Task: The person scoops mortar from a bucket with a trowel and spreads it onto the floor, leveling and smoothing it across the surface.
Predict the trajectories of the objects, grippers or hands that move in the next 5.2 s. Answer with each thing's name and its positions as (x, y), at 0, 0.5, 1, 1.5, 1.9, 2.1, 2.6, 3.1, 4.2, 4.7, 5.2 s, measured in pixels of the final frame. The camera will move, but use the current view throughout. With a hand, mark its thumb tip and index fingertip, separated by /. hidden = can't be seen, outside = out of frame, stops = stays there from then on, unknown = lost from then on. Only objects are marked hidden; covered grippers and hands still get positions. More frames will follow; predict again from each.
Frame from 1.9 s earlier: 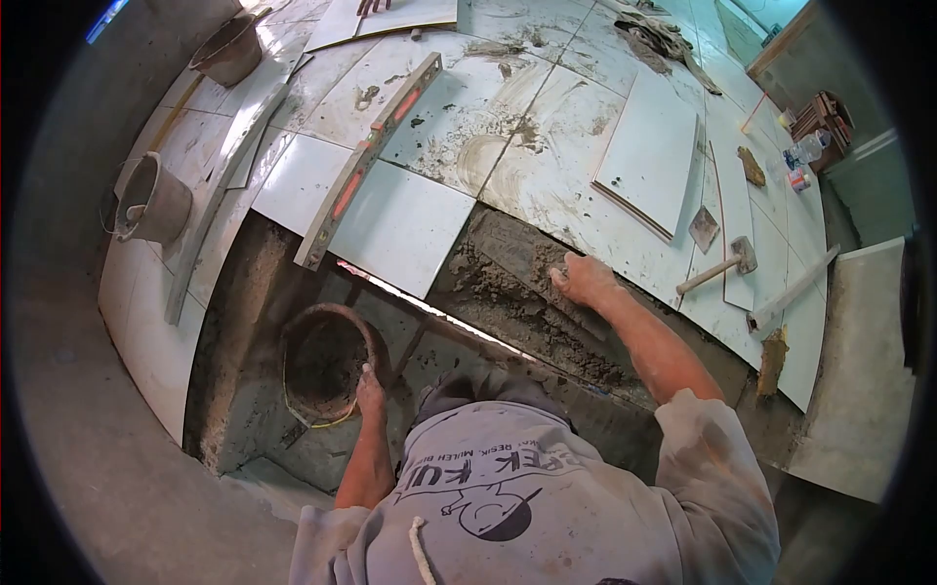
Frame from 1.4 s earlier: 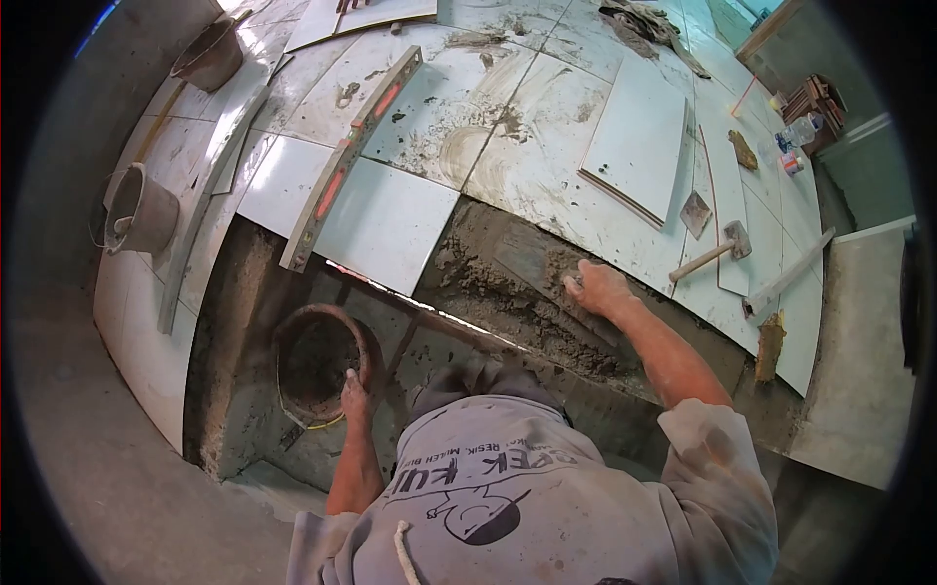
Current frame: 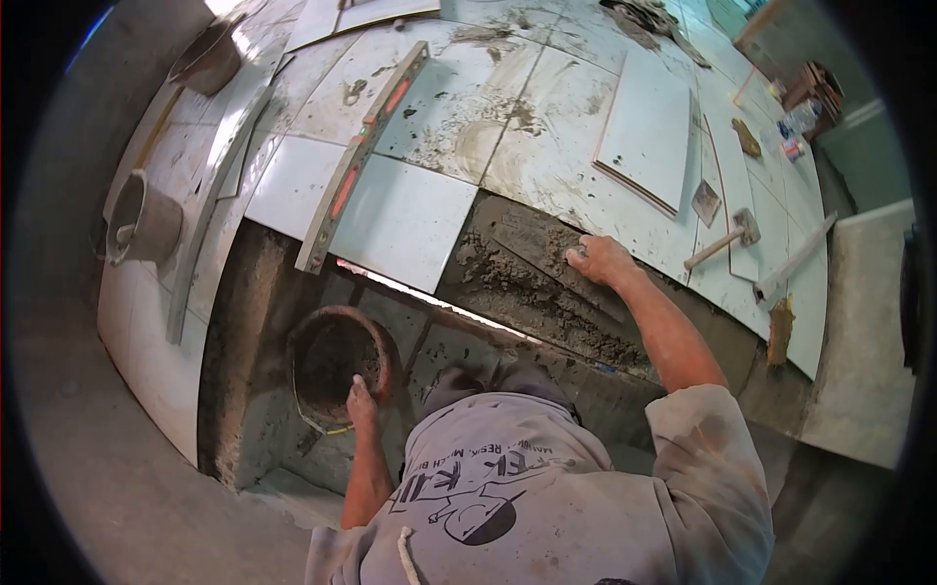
rectangular steel trowel: (562, 266) (652, 322) (579, 281) (560, 249) (624, 287) (671, 332) (557, 308) (649, 356) (626, 334) (513, 284) (617, 324)
left hand: (356, 377)/(365, 379) (361, 342)/(370, 343) (374, 352)/(384, 361) (374, 347)/(385, 353) (370, 339)/(380, 347) (377, 331)/(385, 338) (405, 321)/(401, 332) (406, 316)/(405, 325) (447, 314)/(449, 319) (424, 316)/(427, 320) (454, 302)/(455, 307)
right hand: (571, 256)/(588, 252) (665, 319)/(676, 321) (595, 275)/(609, 278) (565, 236)/(580, 232) (635, 279)/(646, 278) (685, 327)/(697, 332) (556, 323)/(572, 324) (652, 362)/(662, 370) (636, 332)/(630, 348) (507, 282)/(518, 297) (613, 325)/(626, 336)

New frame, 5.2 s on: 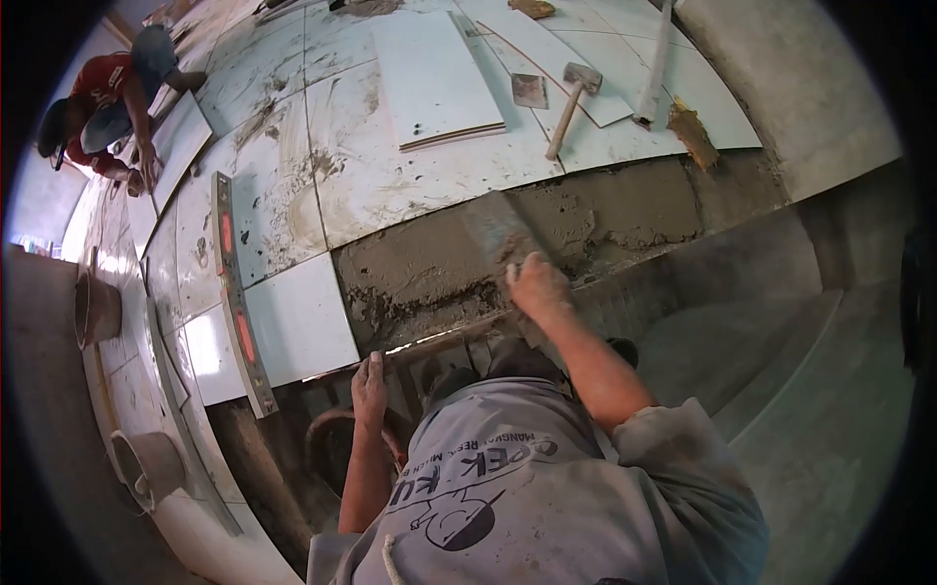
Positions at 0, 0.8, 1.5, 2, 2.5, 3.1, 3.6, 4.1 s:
rectangular steel trowel: (517, 263) (513, 271) (415, 304) (405, 251) (403, 269) (433, 299) (430, 251) (619, 235)
left hand: (373, 355)/(383, 356) (381, 367)/(391, 368) (369, 407)/(382, 408) (379, 425)/(391, 428) (397, 414)/(410, 417) (399, 403)/(409, 405) (399, 392)/(410, 393) (389, 345)/(396, 353)
right hand: (513, 268)/(535, 265) (514, 263)/(528, 277) (424, 304)/(437, 286) (399, 244)/(411, 227) (399, 256)/(411, 241) (438, 292)/(448, 273) (434, 242)/(450, 232) (626, 233)/(640, 229)

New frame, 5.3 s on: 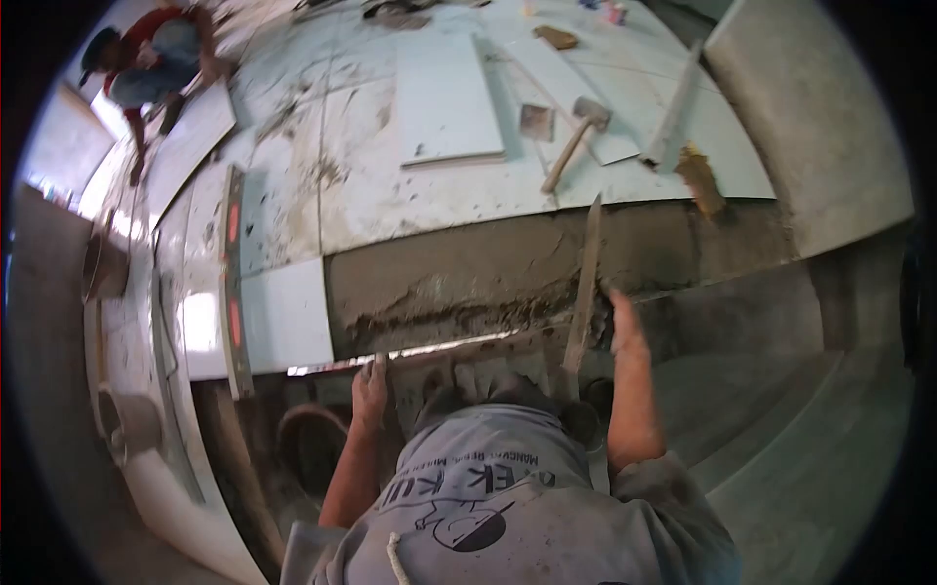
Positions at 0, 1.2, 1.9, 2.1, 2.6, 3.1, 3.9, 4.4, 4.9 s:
rectangular steel trowel: (586, 292) (366, 426) (291, 427) (282, 431) (308, 463) (335, 446) (340, 480) (359, 463) (514, 293)
left hand: (380, 353)/(383, 356) (337, 581)/(341, 566) (298, 510)/(305, 514) (302, 495)/(311, 492) (292, 495)/(303, 491) (282, 485)/(299, 483) (278, 487)/(296, 481) (280, 501)/(289, 498) (318, 478)/(321, 475)
right hand: (617, 276)/(610, 277) (382, 444)/(394, 425) (308, 442)/(309, 437) (301, 448)/(304, 443) (325, 477)/(322, 471) (339, 463)/(346, 446) (340, 477)/(352, 481) (368, 464)/(383, 469) (533, 307)/(545, 309)

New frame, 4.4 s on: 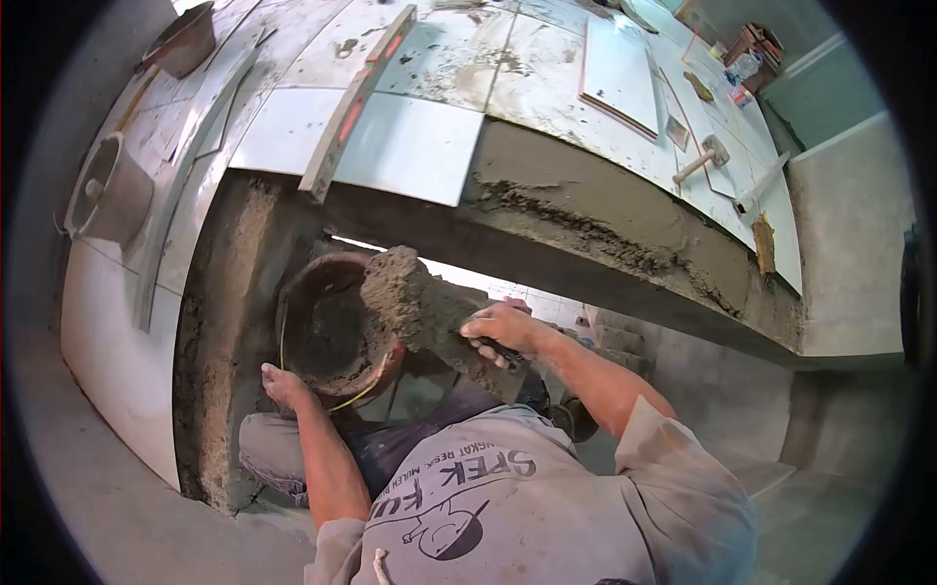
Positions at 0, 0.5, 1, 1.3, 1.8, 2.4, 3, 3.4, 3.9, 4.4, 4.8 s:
rectangular steel trowel: (451, 325) (663, 227) (690, 231) (703, 223) (691, 227) (706, 259) (642, 237) (598, 221) (540, 215) (638, 243) (583, 214)
left hand: (260, 363)/(268, 367) (357, 339)/(348, 342) (454, 294)/(452, 295) (480, 292)/(478, 295) (511, 255)/(513, 262) (523, 243)/(528, 257) (502, 240)/(512, 251) (503, 228)/(507, 239) (474, 227)/(483, 233) (465, 210)/(470, 219) (460, 223)/(468, 231)
right hand: (466, 329)/(480, 343) (676, 244)/(678, 253) (691, 251)/(699, 247) (702, 250)/(710, 248) (678, 246)/(686, 243) (707, 253)/(704, 268) (655, 226)/(656, 245) (608, 211)/(612, 230) (543, 205)/(552, 218) (642, 245)/(653, 251) (587, 200)/(586, 222)

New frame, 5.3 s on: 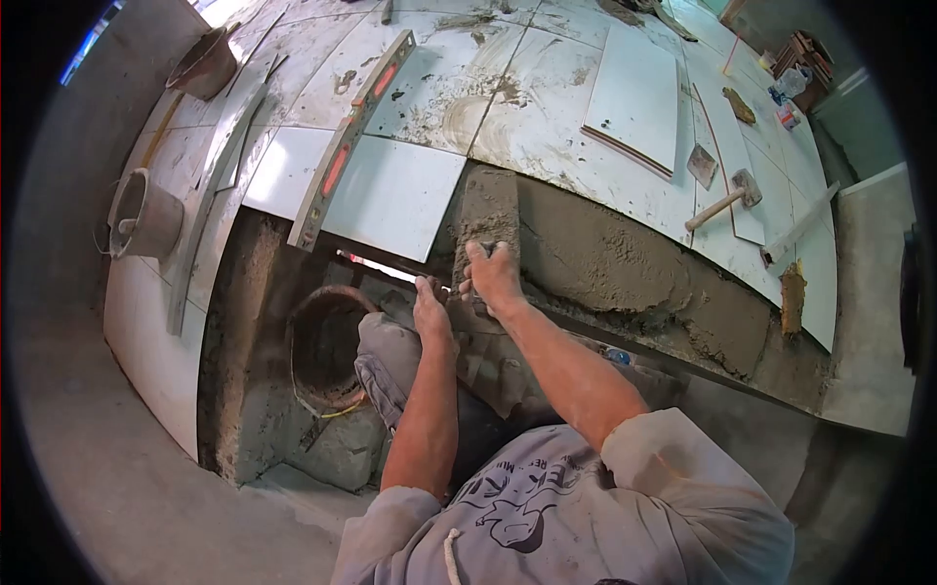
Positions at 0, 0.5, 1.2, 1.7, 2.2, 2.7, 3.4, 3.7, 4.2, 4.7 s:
rectangular steel trowel: (488, 243) (553, 255) (667, 316) (686, 327) (552, 271) (673, 324) (587, 293) (511, 258) (601, 284) (684, 323)
left hand: (415, 279)/(432, 278) (424, 265)/(431, 271) (429, 267)/(430, 272) (412, 282)/(418, 281) (422, 295)/(426, 294) (429, 275)/(430, 281) (410, 291)/(416, 292) (416, 308)/(428, 308) (432, 288)/(434, 290) (440, 289)/(438, 291)
right hand: (470, 243)/(479, 255) (534, 262)/(546, 275) (668, 314)/(663, 325) (689, 316)/(684, 328) (542, 263)/(547, 279) (678, 317)/(672, 328) (585, 286)/(582, 297) (495, 249)/(501, 264) (593, 277)/(591, 288) (692, 318)/(686, 327)

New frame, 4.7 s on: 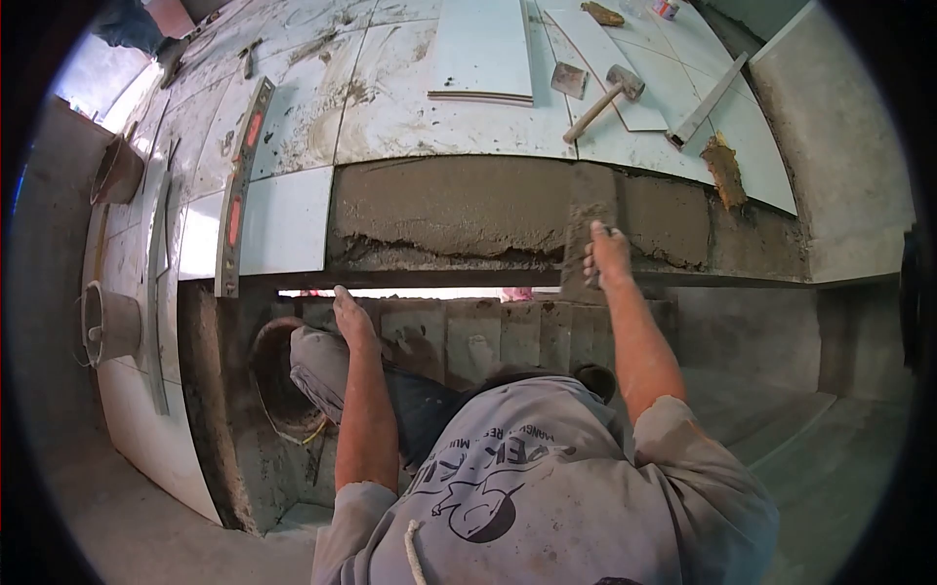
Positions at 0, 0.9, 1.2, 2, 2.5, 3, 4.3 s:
rectangular steel trowel: (590, 231) (502, 253) (570, 245) (282, 351) (275, 350) (290, 378) (306, 388)
reddish mortar bucket with yellow handle: (290, 377) (290, 377) (290, 377) (290, 377) (289, 382) (283, 382) (267, 400)
left hand: (337, 287)/(346, 290) (328, 315)/(341, 314) (314, 337)/(324, 337) (270, 447)/(280, 445) (273, 422)/(289, 421) (258, 418)/(276, 416) (249, 456)/(256, 443)
right hand: (596, 223)/(595, 234) (522, 278)/(534, 269) (595, 266)/(603, 256) (303, 372)/(300, 359) (290, 369)/(291, 362) (297, 393)/(305, 382) (317, 394)/(325, 387)

